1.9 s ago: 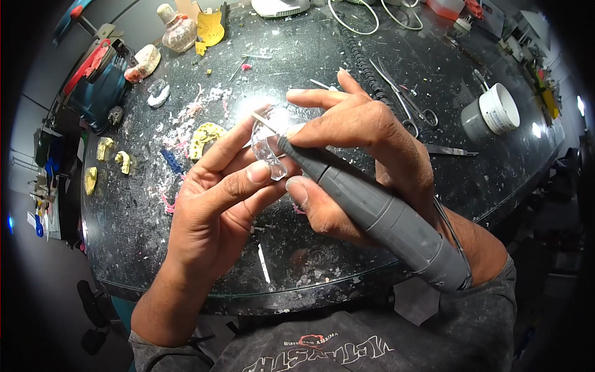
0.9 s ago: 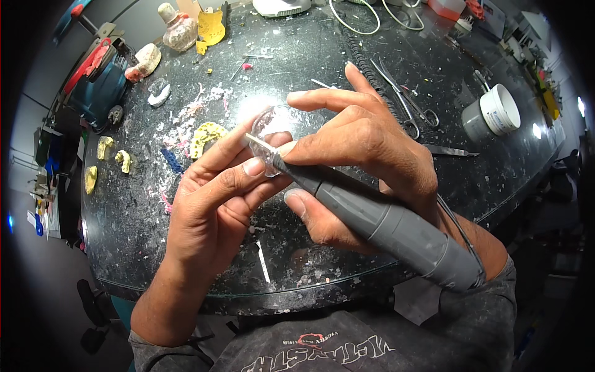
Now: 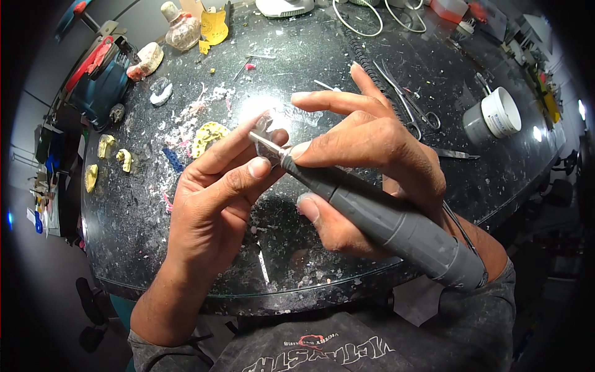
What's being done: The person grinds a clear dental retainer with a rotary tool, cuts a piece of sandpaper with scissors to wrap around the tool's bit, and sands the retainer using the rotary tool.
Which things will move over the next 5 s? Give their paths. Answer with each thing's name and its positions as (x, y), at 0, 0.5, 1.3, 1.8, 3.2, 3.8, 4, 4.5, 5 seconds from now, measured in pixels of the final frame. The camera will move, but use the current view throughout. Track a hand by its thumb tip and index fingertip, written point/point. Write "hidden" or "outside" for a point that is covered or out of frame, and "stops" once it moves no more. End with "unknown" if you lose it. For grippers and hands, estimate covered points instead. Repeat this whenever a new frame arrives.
clear dental retainer: (268, 138) (281, 143) (278, 145) (278, 144) (278, 142) (275, 147) stops
gray rotary tool: (383, 219) (411, 165) (426, 164) (380, 204) (389, 209) (383, 215) stops
left hand: (259, 166)/(263, 117) (262, 173)/(275, 130) (248, 157)/(263, 123) (262, 166)/(263, 115) (265, 172)/(265, 118) (256, 171)/(262, 125) (255, 165)/(264, 122) stops
right hand: (306, 196)/(303, 173) (327, 137)/(327, 82) (345, 130)/(336, 67) (319, 174)/(312, 131) (327, 177)/(325, 133) (315, 187)/(313, 143) stops

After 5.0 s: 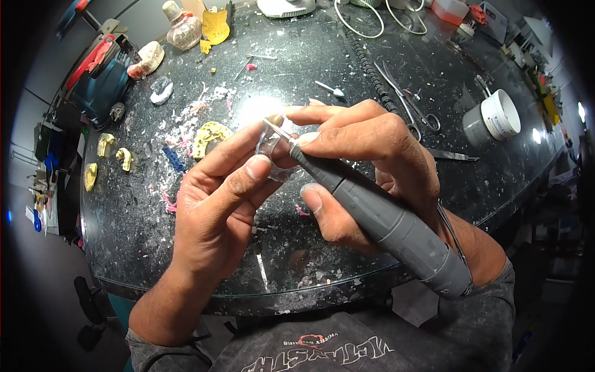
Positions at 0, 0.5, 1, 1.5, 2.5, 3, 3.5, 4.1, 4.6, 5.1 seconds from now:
clear dental retainer: (273, 151) (273, 152) (269, 139) (273, 139) (276, 168) (275, 185) (245, 226) (246, 227) (237, 214) (225, 172)
gray rotary tool: (385, 216) (384, 218) (386, 220) (393, 210) (371, 234) (404, 191) (402, 155) (401, 146) (383, 211) (358, 234)
small worn sandpaper strip: hidden hidden hidden hidden hidden hidden (263, 135) (264, 144) (255, 154) (208, 104)
left hand: (253, 164)/(263, 121) (251, 164)/(266, 124) (260, 164)/(261, 116) (261, 164)/(264, 116) (250, 162)/(261, 131) (249, 165)/(254, 126) (251, 165)/(266, 133) (269, 165)/(262, 117) (241, 150)/(251, 141) (194, 107)/(209, 100)
right hand: (320, 187)/(315, 144) (316, 193)/(312, 148) (319, 195)/(315, 152) (325, 193)/(320, 147) (307, 204)/(303, 162) (334, 184)/(330, 124) (346, 144)/(323, 117) (355, 131)/(320, 116) (309, 199)/(302, 164) (315, 212)/(309, 231)

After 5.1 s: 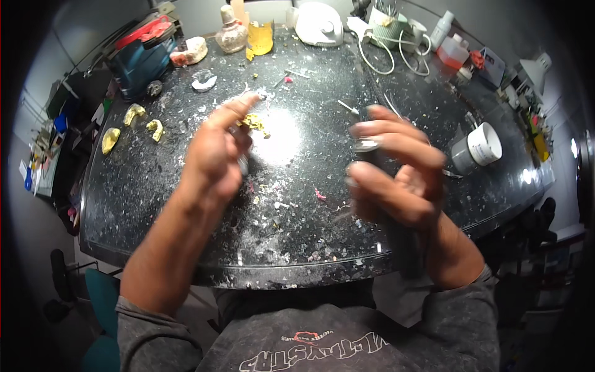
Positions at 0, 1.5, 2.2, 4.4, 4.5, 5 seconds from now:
clear dental retainer: (244, 166) (204, 131) (204, 131) hidden hidden hidden
gray rotary tool: (381, 172) (359, 109) (360, 126) stops
yellow and gray sandpaper sheet: (259, 39) (250, 38) (290, 17) (207, 78) (201, 77) (219, 51)
steel scissors: (392, 105) (392, 105) (392, 105) hidden hidden (308, 358)
left hand: (252, 95)/(261, 94) (245, 40)/(227, 41) (247, 13)/(250, 2) (203, 70)/(201, 46) (201, 71)/(198, 47) (204, 74)/(212, 52)
right hand: (347, 171)/(351, 169) (349, 132)/(369, 141) (420, 77)/(389, 105) (332, 363)/(287, 353) (335, 368)/(286, 357) (338, 364)/(294, 351)

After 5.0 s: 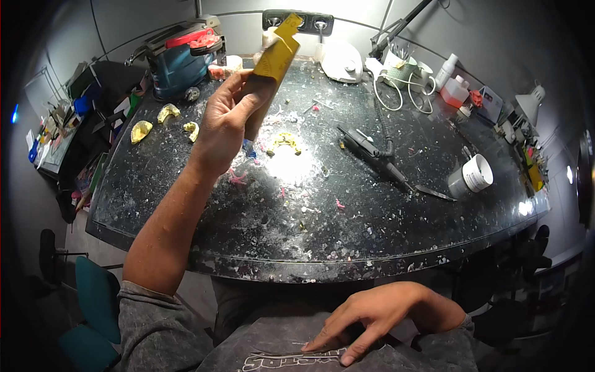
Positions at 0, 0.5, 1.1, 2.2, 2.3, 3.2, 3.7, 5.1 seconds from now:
yellow and gray sandpaper sheet: (270, 74) (264, 137) (311, 143) (307, 161) (294, 174) (259, 152) (263, 156) (267, 153)
steel scissors: (321, 352) (338, 344) (421, 125) (413, 147) (405, 139) (321, 183) (319, 184) (319, 178)
left hand: (262, 90)/(268, 74) (239, 121)/(270, 99) (281, 108)/(307, 107) (307, 157)/(327, 110) (290, 163)/(313, 135) (276, 149)/(273, 135) (280, 154)/(277, 140) (276, 150)/(274, 131)
right hand: (349, 358)/(306, 347) (363, 347)/(329, 337) (371, 129)/(393, 129) (342, 154)/(367, 154) (338, 160)/(361, 149) (322, 241)/(317, 195) (321, 245)/(320, 204) (318, 238)/(335, 210)

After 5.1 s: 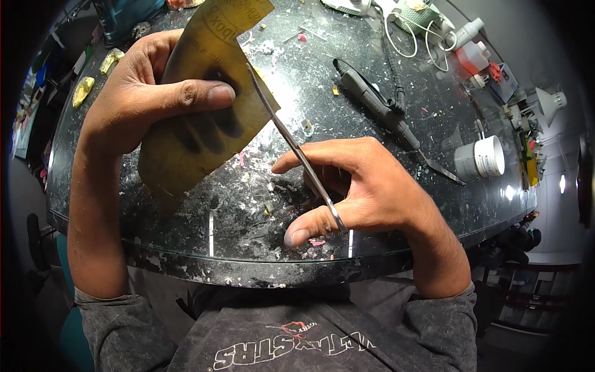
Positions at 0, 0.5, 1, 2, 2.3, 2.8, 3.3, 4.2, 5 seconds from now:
yellow and gray sandpaper sheet: (209, 102) (206, 102) (204, 103) (207, 110) (207, 110) (208, 109) (210, 112) (183, 159) (207, 208)
steel scissors: (294, 147) (292, 140) (294, 140) (291, 139) (290, 143) (293, 140) (292, 142) (342, 188) (334, 215)
small yellow and gray sandpaper strip: hidden hidden hidden hidden hidden hidden hidden (227, 144) (244, 219)
left hand: (221, 99)/(226, 66) (219, 99)/(226, 66) (216, 103)/(223, 70) (229, 110)/(229, 88) (229, 109)/(229, 86) (229, 108)/(230, 83) (228, 113)/(232, 86) (184, 172)/(220, 138) (199, 230)/(218, 214)
right hand: (288, 244)/(317, 188) (287, 221)/(326, 193) (292, 212)/(335, 194) (292, 211)/(337, 193) (289, 216)/(322, 198) (299, 219)/(325, 200) (301, 225)/(326, 203) (392, 280)/(354, 234) (380, 281)/(384, 246)

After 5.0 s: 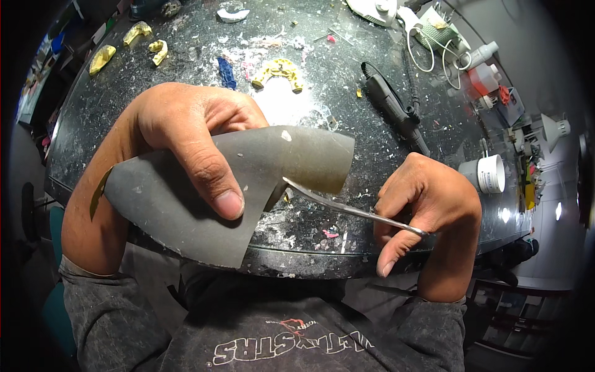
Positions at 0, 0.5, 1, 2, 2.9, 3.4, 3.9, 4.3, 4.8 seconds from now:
yellow and gray sandpaper sheet: (228, 186) (221, 192) (279, 148) (180, 56) stops
steel scissors: (349, 208) (347, 219) (429, 88) (483, 108) (447, 97) (443, 93) (458, 82) (446, 100) (464, 106)
small yellow and gray sandpaper strip: (275, 196) (264, 207) (339, 127) (362, 106) (350, 102) (355, 101) (329, 78) (337, 88) (341, 114)
left hand: (228, 202)/(248, 189) (210, 225)/(240, 211) (317, 168)/(320, 137) (332, 99)/(330, 79) (337, 99)/(342, 95) (338, 121)/(344, 98) (321, 89)/(322, 70) (329, 96)/(330, 87) (335, 128)/(336, 110)
right hand: (389, 275)/(392, 242) (396, 284)/(393, 248) (350, 153)/(341, 116) (388, 128)/(379, 107) (356, 127)/(366, 112) (363, 118)/(368, 108) (438, 87)/(459, 80) (444, 90)/(454, 75) (358, 108)/(351, 100)

